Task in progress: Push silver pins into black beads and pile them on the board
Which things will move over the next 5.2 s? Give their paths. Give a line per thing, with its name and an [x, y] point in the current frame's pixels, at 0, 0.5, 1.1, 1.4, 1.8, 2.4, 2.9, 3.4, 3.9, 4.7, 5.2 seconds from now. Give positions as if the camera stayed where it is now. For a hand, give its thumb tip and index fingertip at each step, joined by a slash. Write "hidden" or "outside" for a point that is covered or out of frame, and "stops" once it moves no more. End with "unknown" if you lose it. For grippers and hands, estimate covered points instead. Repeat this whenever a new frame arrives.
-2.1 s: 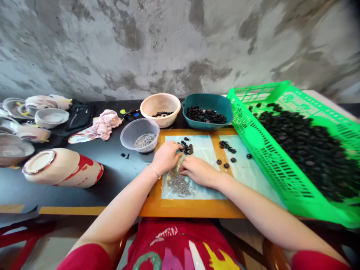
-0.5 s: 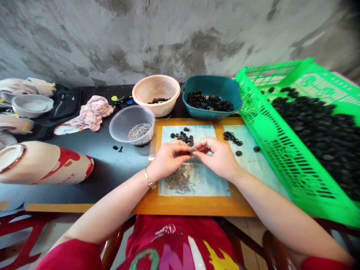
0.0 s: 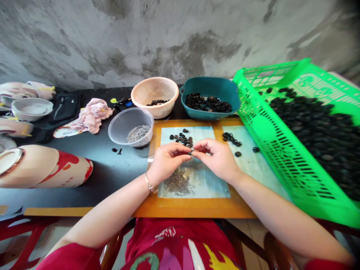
round black bead cap: [238, 154] [238, 154] [217, 149] [205, 146] [196, 149] [195, 154] [194, 154] [194, 154] [193, 154] [194, 157] [192, 163]

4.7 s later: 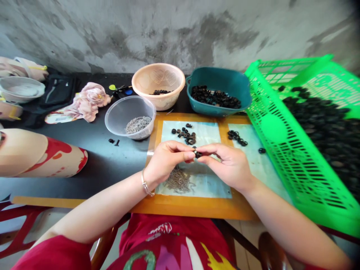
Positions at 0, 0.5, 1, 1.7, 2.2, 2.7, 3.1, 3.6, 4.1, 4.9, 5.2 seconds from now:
left hand: [197, 155]/[193, 153] [198, 158]/[196, 156] [199, 155]/[196, 155] [201, 164]/[204, 150] [203, 162]/[200, 139] [196, 150]/[194, 139] [175, 138]/[179, 126] [179, 148]/[188, 142] [171, 139]/[178, 136] [173, 141]/[179, 138] [173, 142]/[179, 139]
right hand: [199, 157]/[196, 151] [194, 165]/[194, 152] [195, 161]/[191, 150] [198, 158]/[194, 156] [197, 156]/[193, 147] [197, 153]/[194, 147] [251, 116]/[253, 107] [223, 133]/[222, 131] [178, 159]/[174, 157] [179, 157]/[178, 155] [179, 156]/[180, 157]

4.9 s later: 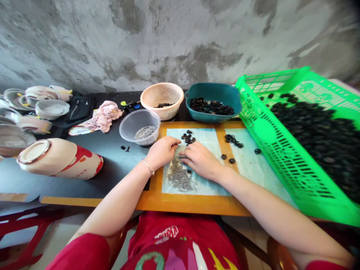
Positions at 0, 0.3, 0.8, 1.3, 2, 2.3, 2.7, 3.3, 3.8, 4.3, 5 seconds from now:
small black bead: hidden hidden [187, 150] [188, 148] [194, 149] [195, 150] [195, 150] [194, 150] [193, 150] [194, 151] [186, 140]
silver pin: hidden hidden [193, 150] [194, 147] [200, 144] [198, 148] [198, 148] [197, 147] [197, 146] [197, 147] hidden
left hand: [175, 146]/[181, 143] [176, 146]/[181, 144] [184, 152]/[187, 149] [186, 152]/[187, 149] [195, 153]/[195, 146] [194, 152]/[195, 149] [195, 152]/[197, 149] [193, 152]/[196, 150] [195, 153]/[197, 150] [193, 155]/[196, 151] [188, 143]/[187, 138]
right hand: [181, 159]/[181, 158] [182, 158]/[183, 160] [196, 152]/[192, 150] [197, 151]/[195, 146] [202, 148]/[200, 145] [201, 151]/[198, 148] [201, 151]/[197, 148] [200, 152]/[197, 146] [201, 151]/[197, 145] [199, 151]/[197, 147] [206, 147]/[204, 145]

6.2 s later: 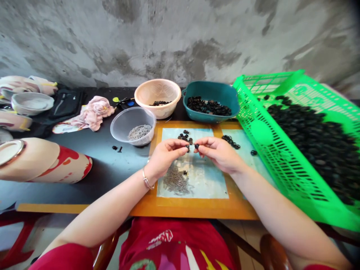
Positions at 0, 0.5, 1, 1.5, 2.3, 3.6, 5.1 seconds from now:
round black bead cap: hidden [221, 158] [218, 153] [196, 150] [196, 151] [193, 156] [194, 161]
small black bead: [188, 148] [186, 143] [186, 146] [192, 149] [190, 150] [191, 154] [192, 159]
left hand: [189, 150]/[188, 144] [187, 146]/[185, 141] [189, 148]/[186, 143] [192, 151]/[190, 146] [193, 152]/[191, 147] [194, 157]/[190, 153] [195, 157]/[193, 159]
right hand: [197, 148]/[194, 144] [208, 146]/[207, 143] [218, 155]/[218, 154] [195, 153]/[191, 148] [195, 155]/[195, 148] [194, 160]/[191, 152] [192, 164]/[187, 153]

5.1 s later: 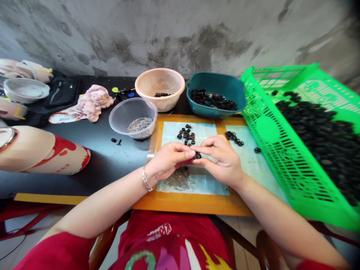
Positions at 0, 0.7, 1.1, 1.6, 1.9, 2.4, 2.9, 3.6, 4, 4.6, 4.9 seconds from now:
small black piece: [186, 168] [186, 168] [186, 168] [186, 168] [186, 167] [203, 149] stops
left hand: [199, 152]/[196, 155] [204, 162]/[203, 148] [204, 164]/[204, 143] [184, 140]/[185, 135] [181, 144]/[184, 141] [190, 149]/[192, 144] [187, 150]/[190, 148] [190, 150]/[190, 145] [192, 153]/[194, 149] stops
right hand: [194, 159]/[190, 148] [198, 155]/[194, 152] [198, 157]/[196, 149] [276, 115]/[245, 114] [187, 171]/[183, 168] [202, 152]/[201, 151] [191, 171]/[190, 173] [196, 157]/[197, 159] [197, 152]/[198, 154] stops

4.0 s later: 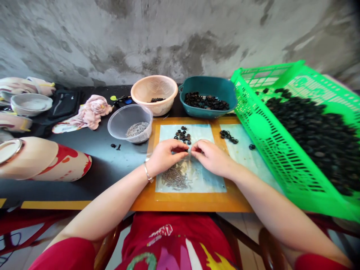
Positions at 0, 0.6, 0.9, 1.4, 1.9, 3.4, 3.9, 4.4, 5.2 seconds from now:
round black bead cap: [226, 157] [226, 157] [226, 157] [226, 157] [226, 157] [194, 148] [193, 148] [192, 149] [190, 149]
left hand: [187, 154]/[189, 149] [187, 154]/[189, 151] [187, 154]/[189, 151] [191, 152]/[190, 148] [189, 149]/[187, 142] [190, 151]/[187, 145] [191, 152]/[188, 147] stops
right hand: [192, 152]/[193, 154] [192, 153]/[192, 154] [192, 151]/[192, 153] [193, 148]/[192, 151] [207, 143]/[207, 139] [194, 152]/[192, 143] [193, 153]/[192, 145] [192, 153]/[192, 146] [192, 154]/[189, 146]

